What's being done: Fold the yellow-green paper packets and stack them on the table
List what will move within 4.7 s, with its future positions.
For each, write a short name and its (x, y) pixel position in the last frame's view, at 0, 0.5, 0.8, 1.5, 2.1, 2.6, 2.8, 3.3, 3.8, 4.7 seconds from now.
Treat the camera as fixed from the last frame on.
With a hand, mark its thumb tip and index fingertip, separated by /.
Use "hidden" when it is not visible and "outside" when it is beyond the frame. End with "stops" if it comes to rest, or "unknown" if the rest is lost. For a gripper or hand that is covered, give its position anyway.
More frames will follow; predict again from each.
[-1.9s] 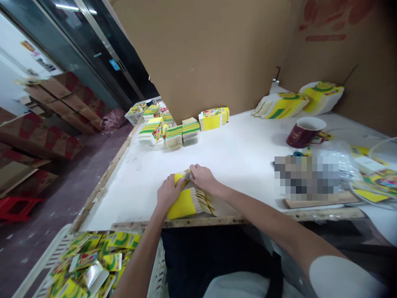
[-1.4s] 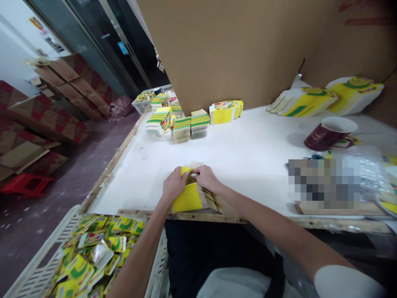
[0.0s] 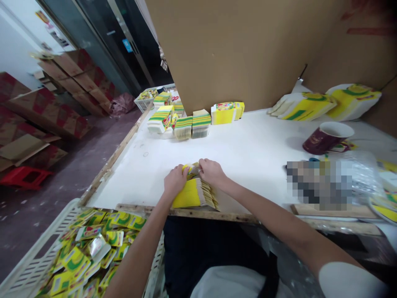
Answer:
right hand: (201, 170)/(199, 167) (189, 175)/(189, 176) (197, 169)/(197, 170) (206, 170)/(199, 166) (203, 168)/(199, 168) (199, 166)/(198, 163) (199, 166)/(198, 164) (187, 174)/(188, 171) (194, 168)/(194, 165) (207, 166)/(202, 165)

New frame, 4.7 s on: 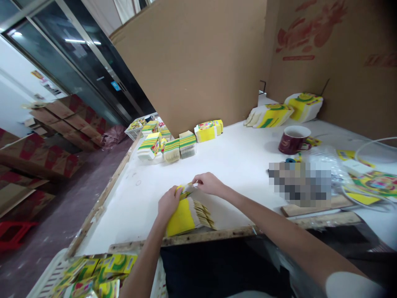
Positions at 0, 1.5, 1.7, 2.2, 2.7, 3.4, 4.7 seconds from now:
smartphone in patterned case: (297, 183) (297, 183) (297, 183) (297, 183) (297, 183) (297, 183) (304, 171)
right hand: (198, 185)/(193, 185) (187, 185)/(188, 186) (187, 190)/(189, 186) (186, 189)/(189, 193) (199, 193)/(195, 197) (253, 175)/(256, 158) (308, 155)/(290, 165)

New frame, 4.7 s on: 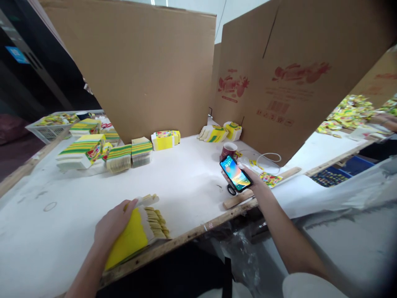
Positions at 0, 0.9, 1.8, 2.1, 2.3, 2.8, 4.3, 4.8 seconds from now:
smartphone in patterned case: (235, 173) (225, 173) (225, 181) stops
left hand: (136, 200)/(134, 207) (135, 200)/(135, 207) (135, 201)/(133, 209) (135, 200)/(132, 209) (135, 200)/(133, 208) (132, 202)/(130, 205) (125, 199)/(127, 203) (125, 199)/(126, 204)
right hand: (237, 162)/(227, 170) (222, 179)/(229, 169) (153, 199)/(146, 199) (150, 203)/(148, 206) (151, 201)/(146, 203) (141, 200)/(142, 194) (149, 211)/(147, 210) (150, 192)/(142, 194)

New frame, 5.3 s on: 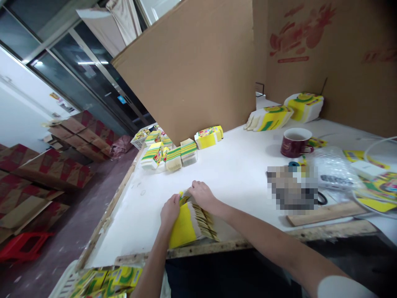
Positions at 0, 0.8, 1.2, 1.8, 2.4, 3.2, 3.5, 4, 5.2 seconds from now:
stack of flat yellow-green paper packets: (188, 223) (190, 224) (189, 218) (188, 212) (187, 207) (188, 208) (189, 222) stops
right hand: (192, 192)/(191, 193) (192, 190)/(190, 187) (192, 190)/(190, 190) (188, 197)/(185, 202) (196, 195)/(188, 199) (197, 192)/(189, 194) (197, 191)/(188, 190) (196, 190)/(189, 190) (185, 197)/(186, 194)

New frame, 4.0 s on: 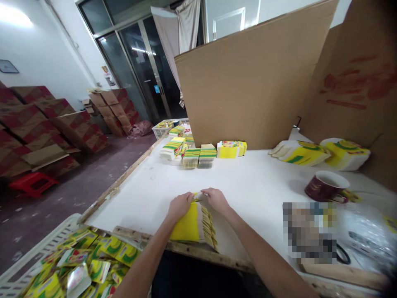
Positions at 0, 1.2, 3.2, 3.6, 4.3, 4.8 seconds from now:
left hand: (193, 195)/(192, 201) (193, 196)/(193, 199) (174, 207)/(179, 200) (174, 209)/(180, 200) (173, 209)/(179, 200) (175, 212)/(181, 203)
right hand: (208, 194)/(201, 191) (196, 196)/(197, 194) (205, 223)/(209, 206) (207, 223)/(209, 206) stops

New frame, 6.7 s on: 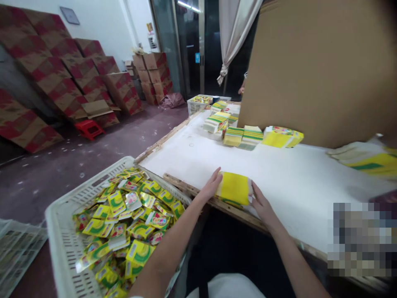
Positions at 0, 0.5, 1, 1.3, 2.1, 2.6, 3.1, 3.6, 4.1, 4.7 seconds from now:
stack of flat yellow-green paper packets: (234, 189) (234, 190) (235, 186) (238, 189) (243, 186) stops
single yellow-green paper packet: hidden hidden hidden hidden hidden (238, 185) (210, 206) (225, 203) (242, 218) (239, 224)
left hand: (221, 174)/(220, 168) (222, 190)/(218, 169) (228, 190)/(220, 170) (228, 179)/(226, 183) (208, 177)/(206, 172) (213, 197)/(215, 190) (197, 198)/(215, 196) (222, 197)/(220, 197) (240, 234)/(237, 202) (239, 232)/(238, 207)
right hand: (249, 195)/(250, 181) (250, 210)/(255, 184) (256, 199)/(252, 182) (258, 193)/(253, 184) (260, 191)/(253, 178) (251, 201)/(248, 186) (220, 235)/(218, 211) (241, 214)/(237, 212) (256, 223)/(265, 203) (243, 228)/(236, 205)

